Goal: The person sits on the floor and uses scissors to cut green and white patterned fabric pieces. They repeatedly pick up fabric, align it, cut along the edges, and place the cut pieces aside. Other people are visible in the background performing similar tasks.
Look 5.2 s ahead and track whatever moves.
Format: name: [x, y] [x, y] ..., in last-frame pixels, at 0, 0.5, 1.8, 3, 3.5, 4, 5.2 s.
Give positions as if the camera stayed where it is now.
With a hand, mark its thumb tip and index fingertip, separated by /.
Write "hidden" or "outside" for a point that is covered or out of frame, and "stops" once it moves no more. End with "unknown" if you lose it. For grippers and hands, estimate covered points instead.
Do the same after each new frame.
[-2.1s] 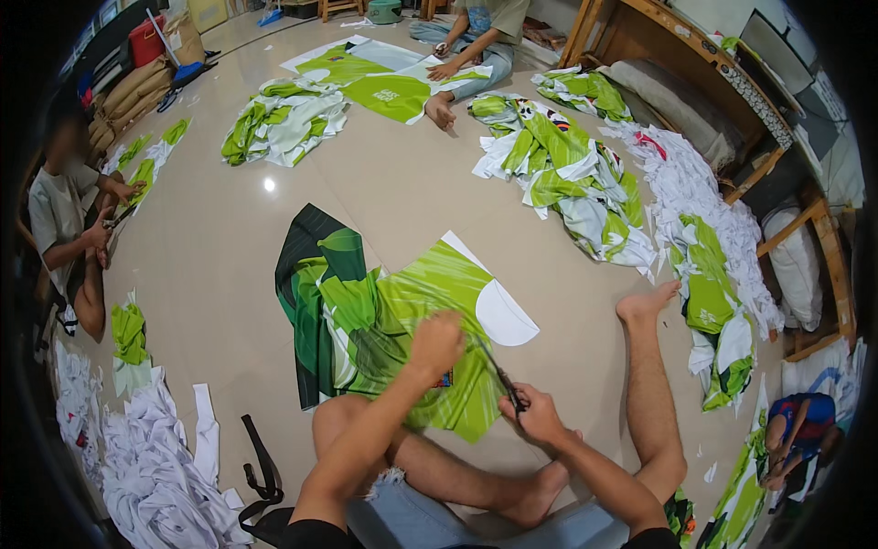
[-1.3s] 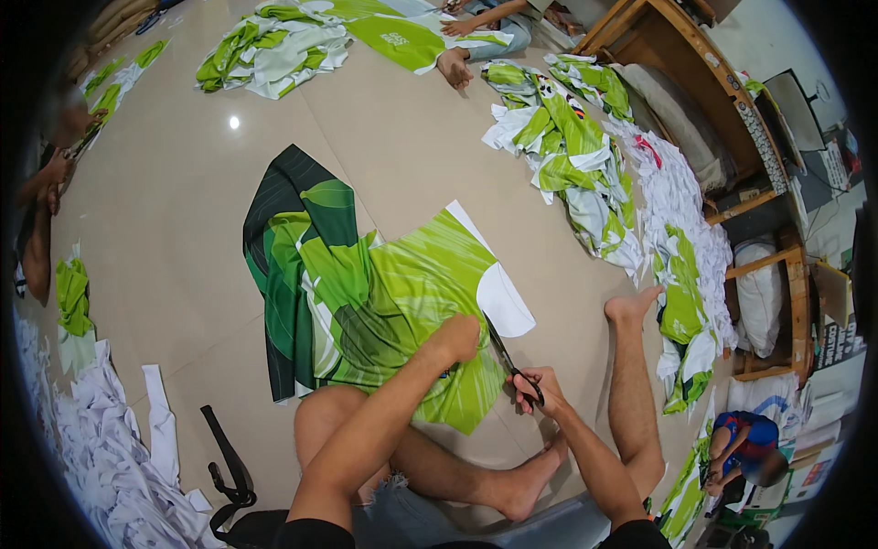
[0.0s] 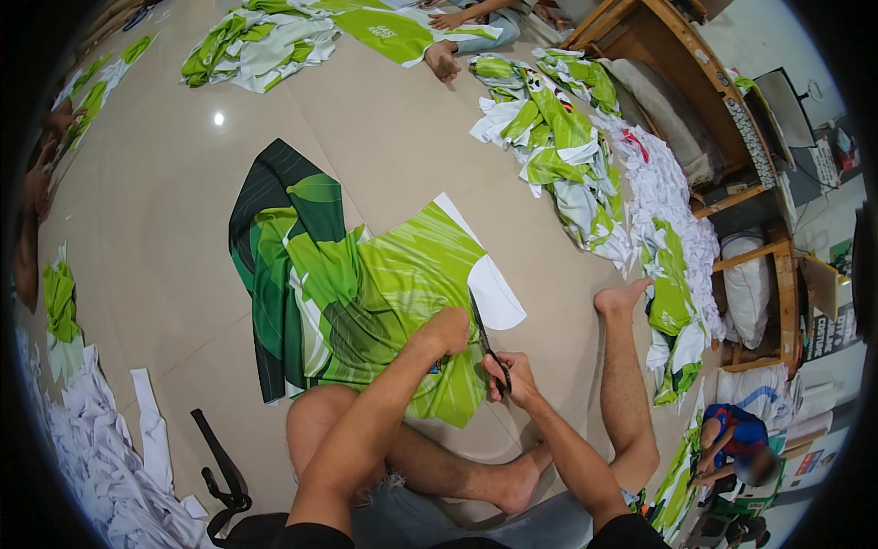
black scissors: [487, 346] [475, 343] [456, 324] [451, 311] [448, 300] [465, 293] [490, 341]
left hand: [460, 340]/[458, 340] [442, 313]/[436, 301] [441, 295]/[435, 294] [427, 279]/[423, 285] [423, 280]/[417, 288] [428, 282]/[418, 286] [448, 302]/[448, 298]
right hand: [486, 355]/[487, 374] [471, 350]/[469, 370] [449, 317]/[444, 342] [448, 298]/[434, 321] [450, 286]/[434, 311] [458, 287]/[451, 306] [494, 354]/[487, 372]

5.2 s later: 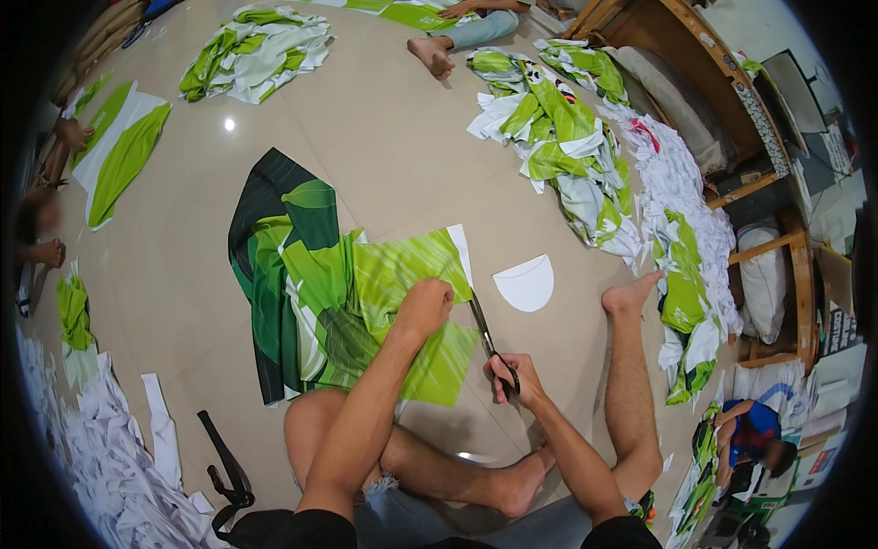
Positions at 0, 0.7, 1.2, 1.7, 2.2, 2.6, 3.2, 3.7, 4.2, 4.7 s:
black scissors: [490, 343] [490, 331] [488, 327] [485, 319] [484, 310] [480, 296] [478, 294] [477, 278] [532, 364] [535, 420]
green patterned jersey panel: [346, 288] [346, 288] [346, 288] [348, 287] [348, 287] [348, 287] [347, 287] [349, 283] [331, 300] [324, 282]
left hand: [447, 304]/[447, 301] [449, 304]/[448, 298] [447, 301]/[450, 300] [449, 301]/[449, 299] [446, 303]/[452, 301] [446, 303]/[452, 301] [448, 302]/[451, 299] [446, 301]/[452, 301] [361, 251]/[364, 243] [342, 319]/[330, 293]
right hand: [493, 357]/[488, 374] [493, 344]/[492, 363] [488, 343]/[491, 360] [485, 328]/[488, 351] [479, 319]/[486, 338] [480, 305]/[484, 327] [470, 301]/[481, 319] [467, 285]/[480, 304] [529, 386]/[532, 397] [527, 439]/[525, 437]

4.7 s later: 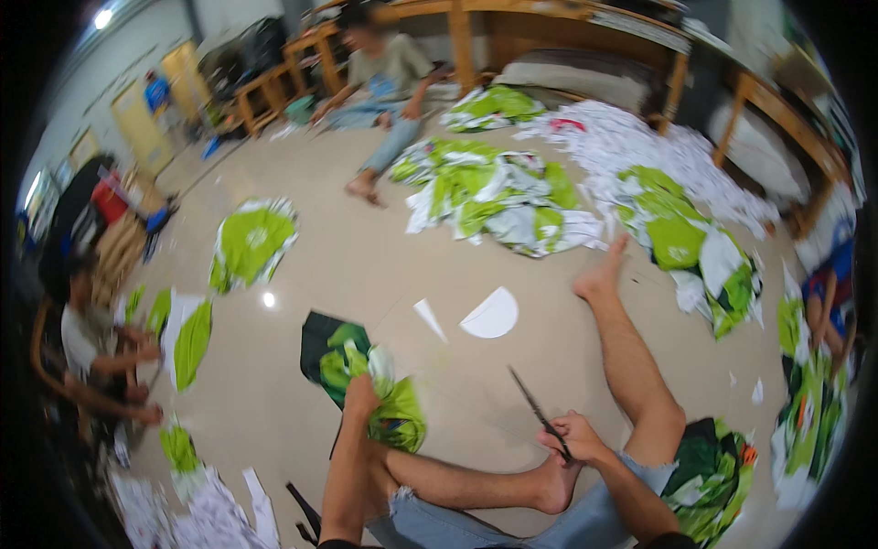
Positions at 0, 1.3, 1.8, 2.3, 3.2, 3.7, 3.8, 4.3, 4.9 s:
black scissors: [542, 417] hidden [529, 381] [590, 376] [579, 402] [598, 397] [605, 389] [599, 388] [583, 396]
green patterned jersey panel: [368, 382] [764, 427] outside outside hidden hidden hidden hidden hidden
white fabric scraps: [490, 314] [490, 314] [490, 314] [490, 314] [482, 405] hidden hidden hidden hidden
green and white fabric panel with logo: hidden hidden hidden hidden hidden [461, 187] [459, 192] [457, 191] [471, 232]
left hand: [382, 400]/[368, 385] [793, 403]/[787, 409] unknown
right hand: [538, 435]/[543, 435] [539, 433]/[534, 400] [534, 421]/[532, 395] [575, 402]/[581, 408] [574, 422]/[586, 423] [596, 394]/[604, 385] [605, 342]/[614, 340] [643, 234]/[632, 256] [578, 421]/[584, 417]

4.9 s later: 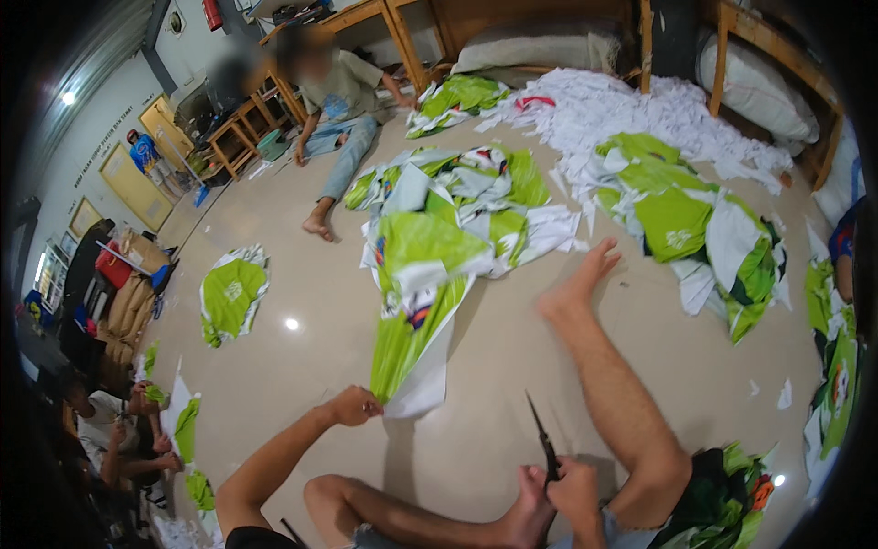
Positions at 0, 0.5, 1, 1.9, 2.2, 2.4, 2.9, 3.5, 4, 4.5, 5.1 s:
black scissors: [546, 443] [530, 445] [523, 462] [551, 438] [515, 483] [523, 371] [413, 124] [529, 383] [425, 396] [371, 354] [423, 398]
green ghost-and-pumpkin fabric panel: [416, 343] [407, 394] [411, 374] [411, 374] [406, 457] [430, 443] [308, 312] [348, 375] [325, 350] [310, 384] [328, 402]
green and white fabric panel with logo: [418, 261] [373, 343] [411, 168] [399, 239] stops
left hand: [375, 413]/[379, 415] [391, 397]/[385, 381] [418, 164]/[384, 134] [434, 489]/[435, 483] [397, 493]/[403, 489] [332, 461]/[332, 455] [157, 350]/[152, 336] [225, 447]/[224, 437] [322, 425]/[290, 406] [299, 482]/[267, 457] [316, 521]/[281, 493]
right hand: [537, 474]/[550, 465] [534, 478]/[548, 461] [519, 490]/[535, 468] [521, 463]/[545, 448] [496, 467]/[516, 450] [503, 392]/[512, 385] [391, 123]/[393, 122] [511, 399]/[520, 384] [415, 421]/[427, 410] [385, 366]/[387, 350] [434, 426]/[446, 405]

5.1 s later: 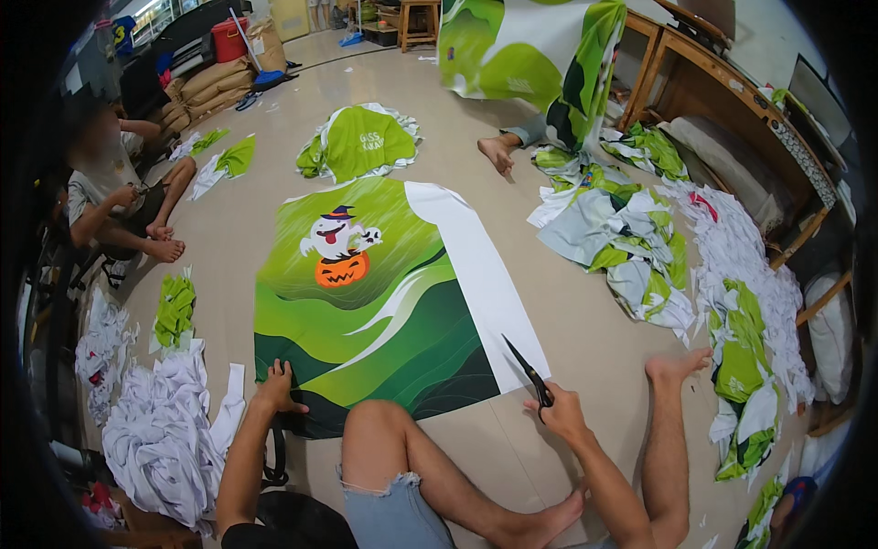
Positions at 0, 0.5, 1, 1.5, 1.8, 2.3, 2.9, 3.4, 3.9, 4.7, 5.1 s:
black scissors: [531, 373] [523, 440] [521, 432] [512, 414] [507, 394] [502, 371] [493, 350] [485, 328] [475, 305] [467, 280] [462, 264]
left hand: [307, 418]/[283, 364] [468, 397]/[457, 351] [469, 402]/[458, 355] stops
right hand: [527, 404]/[544, 391] [524, 450]/[526, 465] [511, 438]/[522, 453] [504, 422]/[518, 439] [504, 403]/[513, 422] [498, 378]/[508, 401] [484, 356]/[501, 377] [477, 332]/[494, 354] [469, 308]/[485, 331] [456, 276]/[474, 299] [451, 261]/[469, 283]

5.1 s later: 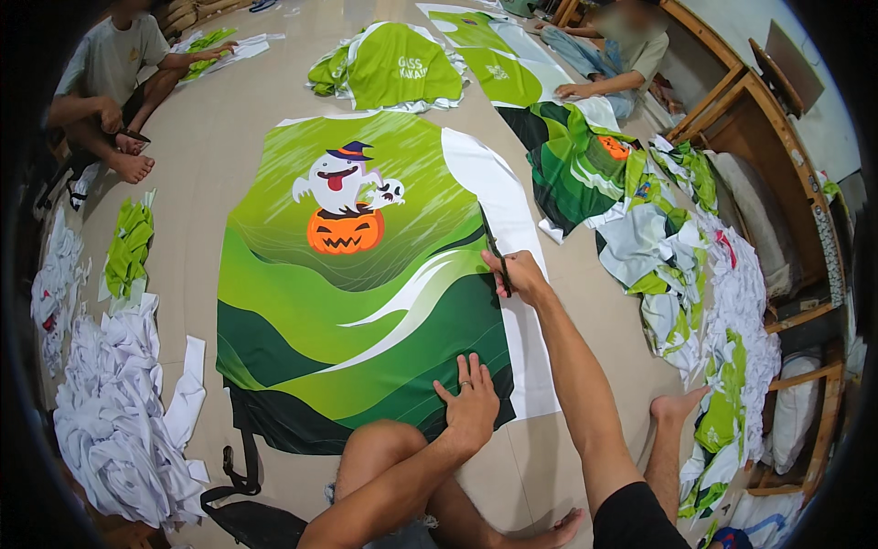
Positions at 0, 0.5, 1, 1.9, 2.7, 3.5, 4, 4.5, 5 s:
black scissors: [495, 251] [483, 226] [526, 360] [537, 361] [505, 303] [592, 424] [567, 331] [589, 422] [562, 434]
green ghost-and-pumpkin fabric panel: [368, 284] [367, 282] [384, 313] [395, 314] [389, 325] [415, 342] stops
left hand: [475, 407]/[479, 367] [474, 402]/[476, 368] [488, 459]/[498, 449] [493, 374]/[493, 348] [493, 377]/[486, 346] [490, 430]/[496, 367] [493, 419]/[489, 355] unknown
right hand: [486, 246]/[495, 273] [468, 231]/[487, 254] [532, 388]/[548, 364] [535, 388]/[546, 376] [505, 331]/[514, 308] [579, 449]/[595, 436] [562, 358]/[578, 344] [583, 436]/[585, 435] [565, 447]/[562, 455]

